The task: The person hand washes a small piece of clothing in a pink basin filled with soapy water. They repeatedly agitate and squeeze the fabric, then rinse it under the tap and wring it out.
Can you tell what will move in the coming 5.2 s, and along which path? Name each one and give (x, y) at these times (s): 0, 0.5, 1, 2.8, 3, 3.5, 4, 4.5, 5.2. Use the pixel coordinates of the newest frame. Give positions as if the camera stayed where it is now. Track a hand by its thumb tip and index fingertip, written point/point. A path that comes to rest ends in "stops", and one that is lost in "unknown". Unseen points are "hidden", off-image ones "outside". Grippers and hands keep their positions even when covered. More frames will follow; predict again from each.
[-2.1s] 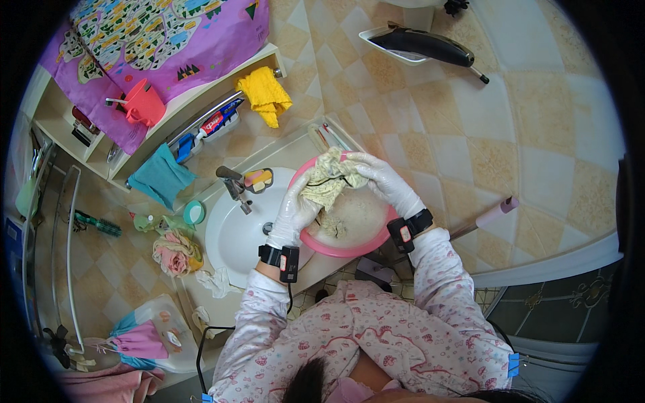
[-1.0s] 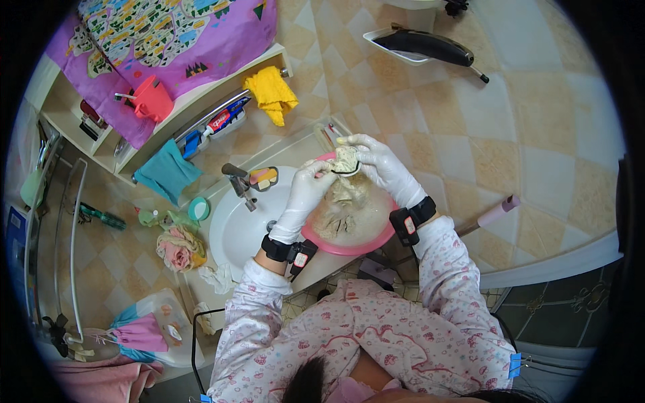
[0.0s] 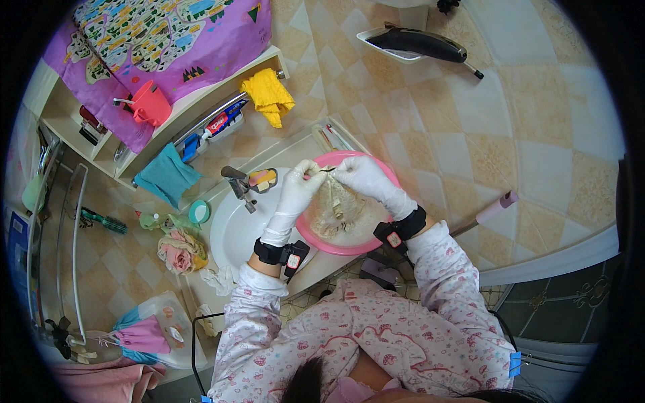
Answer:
pale yellow dotted garment with dark trim: (336, 199) (336, 201) (336, 203) (332, 202) (328, 202) (328, 201) (325, 199) (325, 207) (325, 211)
left hand: (323, 175)/(317, 175) (325, 174)/(320, 170) (325, 175)/(321, 174) (314, 178)/(315, 169) (315, 180)/(318, 172) (322, 187)/(319, 185) stops
right hand: (333, 174)/(339, 179) (339, 167)/(339, 174) (336, 177)/(340, 180) (338, 173)/(339, 173) (337, 178)/(337, 178) (336, 183)/(337, 182) (332, 190)/(326, 169) (323, 194)/(326, 188) (330, 187)/(335, 188)

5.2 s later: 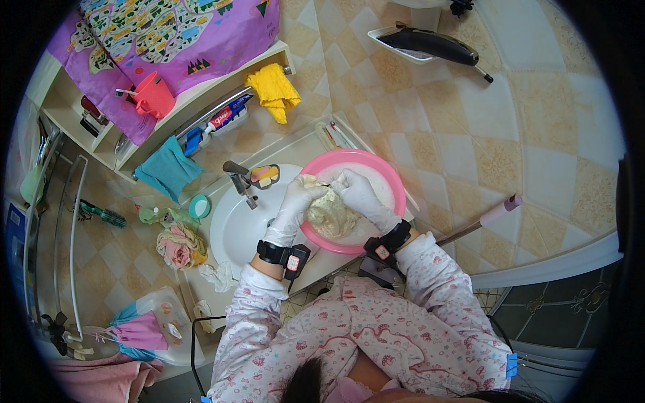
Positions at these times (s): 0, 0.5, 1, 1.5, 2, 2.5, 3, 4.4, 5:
left hand: (324, 188)/(316, 177) (328, 199)/(327, 184) (327, 188)/(325, 177) (326, 183)/(328, 176) (329, 187)/(333, 179) (347, 201)/(341, 177) (333, 196)/(331, 179) (320, 181)/(321, 172) (321, 180)/(323, 171)
right hand: (334, 184)/(339, 186) (333, 185)/(338, 186) (337, 190)/(330, 180) (339, 187)/(335, 181) (340, 187)/(340, 182) (334, 184)/(335, 178) (335, 178)/(336, 175) (345, 189)/(345, 189) (351, 175)/(348, 173)

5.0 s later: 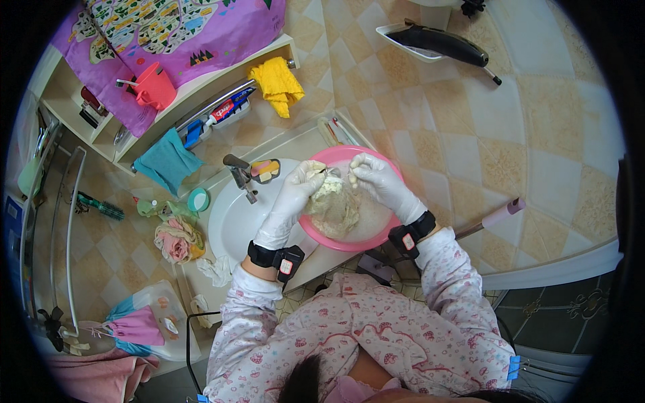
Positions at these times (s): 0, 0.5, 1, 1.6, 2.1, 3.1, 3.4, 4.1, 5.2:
pale yellow dotted garment with dark trim: (333, 204) (333, 202) (336, 203) (337, 203) (329, 194) (353, 193) (353, 193) (348, 194) (349, 198)
left hand: (323, 176)/(325, 167) (325, 174)/(324, 164) (326, 177)/(323, 166) (326, 179)/(323, 167) (295, 163)/(289, 153) (358, 180)/(355, 167) (352, 175)/(353, 169) (342, 178)/(345, 170) (346, 179)/(348, 176)
right hand: (354, 171)/(351, 170) (339, 196)/(332, 193) (345, 176)/(337, 178) (332, 177)/(336, 181) (360, 177)/(362, 177) (369, 157)/(366, 157) (365, 169)/(363, 168) (356, 166)/(355, 165) (361, 172)/(358, 171)

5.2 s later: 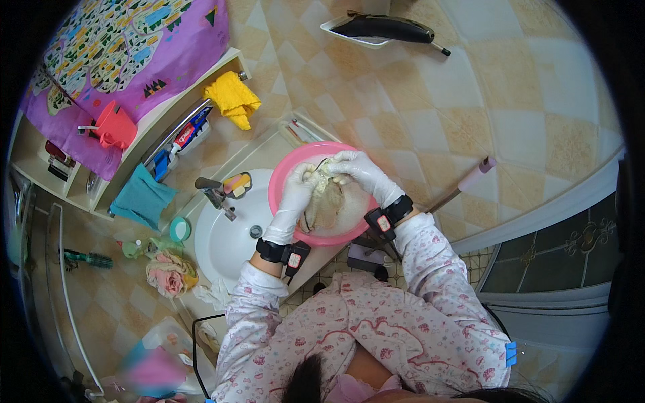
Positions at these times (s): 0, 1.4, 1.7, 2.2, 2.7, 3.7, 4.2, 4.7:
pale yellow dotted garment with dark trim: (324, 193) (318, 188) (316, 183) (319, 182) (320, 192) (317, 191) (306, 183) (305, 196)
left hand: (317, 176)/(319, 173) (305, 170)/(305, 167) (290, 168)/(296, 159) (295, 166)/(299, 155) (302, 175)/(306, 164) (302, 161)/(318, 163) (263, 162)/(272, 154) (290, 161)/(308, 161)
right hand: (330, 167)/(328, 166) (336, 162)/(328, 152) (344, 138)/(335, 143) (335, 149)/(321, 138) (321, 163)/(316, 167) (297, 159)/(299, 153) (329, 149)/(324, 147) (286, 183)/(280, 179)

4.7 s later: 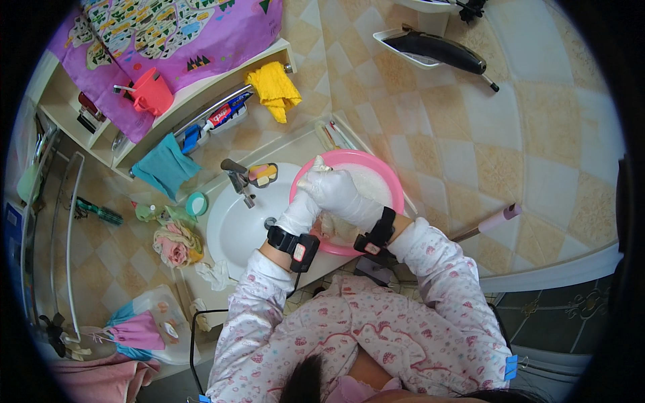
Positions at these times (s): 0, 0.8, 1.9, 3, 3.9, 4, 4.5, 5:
pale yellow dotted garment with dark trim: (326, 201) (320, 188) (339, 212) (325, 177) (349, 173) (351, 173) (339, 177) (334, 175)
left hand: (319, 163)/(336, 167) (297, 146)/(316, 145) (327, 160)/(338, 161) (266, 142)/(288, 135) (327, 183)/(310, 151) (336, 188)/(322, 154) (293, 162)/(296, 144) (277, 159)/(282, 152)
right hand: (310, 184)/(305, 179) (340, 204)/(327, 185) (321, 184)/(321, 179) (356, 165)/(351, 163) (370, 143)/(356, 134) (370, 138)/(351, 132) (366, 173)/(353, 143) (378, 152)/(369, 150)

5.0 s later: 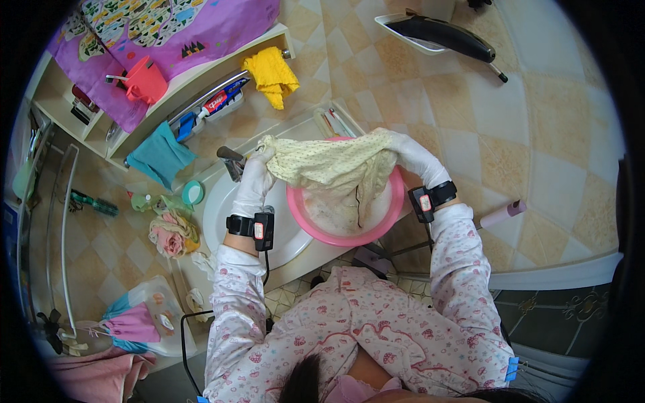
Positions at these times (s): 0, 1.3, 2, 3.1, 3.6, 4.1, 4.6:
pale yellow dotted garment with dark trim: (333, 163) (334, 177) (341, 189) (332, 190) (340, 186) (336, 193) (338, 196)
left hand: (273, 146)/(279, 140) (329, 159)/(339, 155) (331, 161)/(345, 158) (325, 166)/(336, 163) (320, 159)/(343, 161) (323, 157)/(338, 160) (326, 161)/(343, 163)
right hand: (379, 141)/(369, 138) (333, 183)/(332, 178) (326, 175)/(327, 168) (323, 183)/(322, 181) (343, 155)/(344, 153) (322, 171)/(323, 168) (323, 163)/(322, 146)

